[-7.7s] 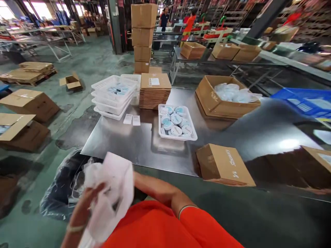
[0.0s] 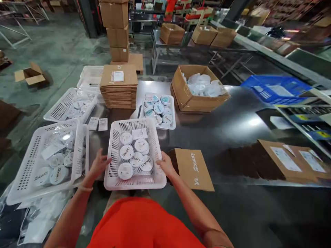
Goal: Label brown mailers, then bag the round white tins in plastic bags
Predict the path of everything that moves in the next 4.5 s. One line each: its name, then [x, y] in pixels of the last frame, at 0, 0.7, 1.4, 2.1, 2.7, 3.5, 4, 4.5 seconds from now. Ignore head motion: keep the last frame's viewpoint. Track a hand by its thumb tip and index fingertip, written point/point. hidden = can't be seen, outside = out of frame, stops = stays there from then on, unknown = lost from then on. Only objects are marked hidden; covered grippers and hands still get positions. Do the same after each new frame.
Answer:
white perforated basket of round white tins: [135, 154] [237, 129] [211, 139] [208, 137] stops
stack of brown logo-printed mailers: [191, 169] [191, 169] [195, 176] [192, 169] stops
folded strip of shipping labels: [140, 134] [140, 134] [140, 134] [213, 124] [155, 160] [113, 178] [121, 152] [156, 153]
left hand: [112, 158]/[105, 152] [177, 163]/[161, 155] [178, 167]/[159, 160] [173, 173]/[153, 169] [164, 166]/[158, 160] [102, 180]/[110, 176] [115, 153]/[115, 151] [160, 152]/[158, 153]
right hand: [158, 162]/[155, 157] [269, 156]/[268, 149] [228, 141]/[228, 137] [213, 122]/[212, 123] [166, 141]/[162, 146] unknown

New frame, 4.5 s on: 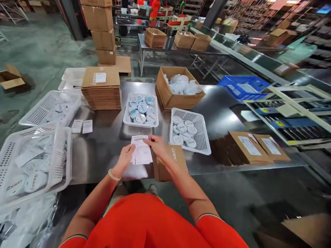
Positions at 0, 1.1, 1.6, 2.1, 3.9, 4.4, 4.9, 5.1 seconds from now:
stack of brown logo-printed mailers: [172, 163] [157, 163] stops
folded strip of shipping labels: [141, 149] [187, 236] outside outside [158, 215] [157, 202] [178, 207] [181, 209]
brown cardboard mailer: [173, 162] [156, 161] [156, 162] [156, 162] [156, 162] [156, 162] [171, 154] [192, 138]
white shipping label: hidden hidden hidden hidden [154, 156] [150, 158] [170, 152] [191, 137]
left hand: [139, 147]/[139, 148] [150, 193]/[148, 193] [144, 210]/[143, 197] [165, 244]/[161, 218] [145, 198]/[143, 181] [141, 185]/[141, 170] [158, 187]/[150, 166] [163, 187]/[144, 164]
right hand: [142, 140]/[149, 145] [170, 157]/[167, 158] unknown

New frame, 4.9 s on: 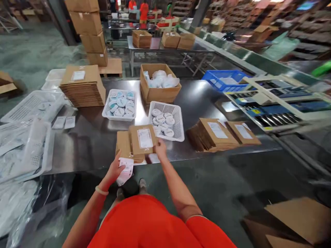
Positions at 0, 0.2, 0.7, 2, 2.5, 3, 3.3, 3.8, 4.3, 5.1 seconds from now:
folded strip of shipping labels: [125, 171] [124, 166] [126, 168] [125, 181] [120, 174] [125, 172] [111, 165] [115, 185] [124, 173] [118, 182]
brown cardboard mailer: [143, 139] [162, 124] [163, 121] [163, 121] [163, 121] hidden hidden hidden hidden hidden
brown cardboard mailer: [125, 145] [125, 145] [125, 145] [125, 145] [125, 145] [159, 126] [163, 122] stops
white shipping label: [145, 138] [163, 123] [163, 120] [163, 120] [163, 120] hidden hidden hidden hidden hidden
white shipping label: hidden hidden hidden [131, 144] [130, 143] [159, 125] [161, 122] stops
white shipping label: hidden hidden hidden hidden hidden hidden hidden hidden [124, 170] [127, 146]
left hand: [127, 166]/[123, 150] [126, 163]/[116, 148] [129, 168]/[127, 160] [128, 183]/[129, 183] [120, 159]/[119, 158] [128, 164]/[128, 162] [105, 166]/[102, 153] [112, 186]/[110, 178] [132, 174]/[128, 168] [120, 179]/[120, 186]
right hand: [154, 141]/[154, 138] [164, 129]/[171, 125] [127, 162]/[128, 161] [133, 133]/[133, 127] [122, 142]/[125, 133] [163, 132]/[166, 132] [119, 188]/[118, 182] [116, 185]/[116, 181] [131, 171]/[129, 175] [124, 142]/[126, 132]

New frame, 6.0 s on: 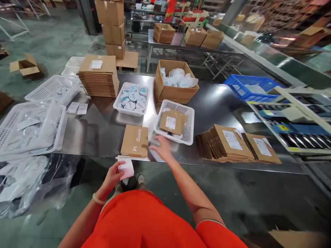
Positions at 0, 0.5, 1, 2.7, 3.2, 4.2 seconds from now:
folded strip of shipping labels: [125, 167] [122, 174] [131, 163] [121, 163] [123, 168] [122, 176]
white shipping label: hidden hidden [131, 163] [173, 123] stops
white shipping label: hidden hidden hidden hidden [121, 165] [135, 140]
left hand: [127, 171]/[125, 164] [124, 170]/[121, 164] [134, 172]/[133, 168] [119, 162]/[116, 154] [126, 169]/[123, 164] [123, 166]/[124, 171]
right hand: [150, 148]/[152, 143] [124, 168]/[124, 165] [136, 153]/[136, 156] [125, 173]/[128, 170] [121, 165]/[123, 164] [130, 138]/[134, 128]

